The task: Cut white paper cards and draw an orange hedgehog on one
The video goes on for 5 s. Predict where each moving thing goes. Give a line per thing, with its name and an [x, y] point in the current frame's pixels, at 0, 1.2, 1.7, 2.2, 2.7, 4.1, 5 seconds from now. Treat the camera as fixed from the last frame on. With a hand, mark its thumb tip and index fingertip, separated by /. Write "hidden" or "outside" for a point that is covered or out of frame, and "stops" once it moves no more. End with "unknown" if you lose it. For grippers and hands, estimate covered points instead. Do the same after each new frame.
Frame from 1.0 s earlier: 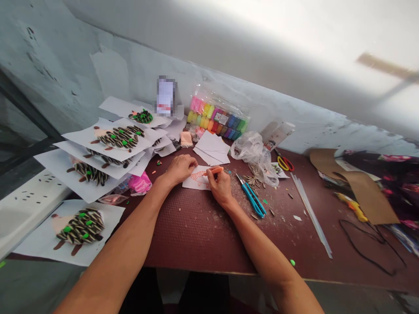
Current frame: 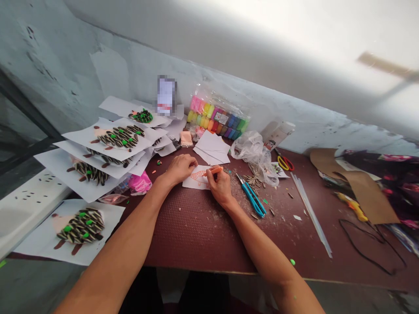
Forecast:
orange marker pen: [212, 172] [213, 172] [218, 171] [216, 171] [216, 171] [220, 169] [220, 168]
right hand: [208, 170]/[207, 175] [207, 170]/[206, 175] [213, 169]/[211, 174] [211, 169]/[210, 174] [210, 169]/[209, 174] [215, 167]/[212, 170] [215, 168]/[214, 171]

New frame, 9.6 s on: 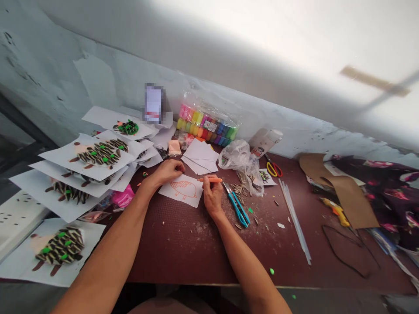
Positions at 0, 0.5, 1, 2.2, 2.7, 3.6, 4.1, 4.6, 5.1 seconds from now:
orange marker pen: [211, 180] [210, 181] [208, 181] [203, 181] stops
right hand: [206, 176]/[202, 182] [207, 178]/[204, 182] [204, 178]/[201, 181] [199, 179]/[196, 182] stops

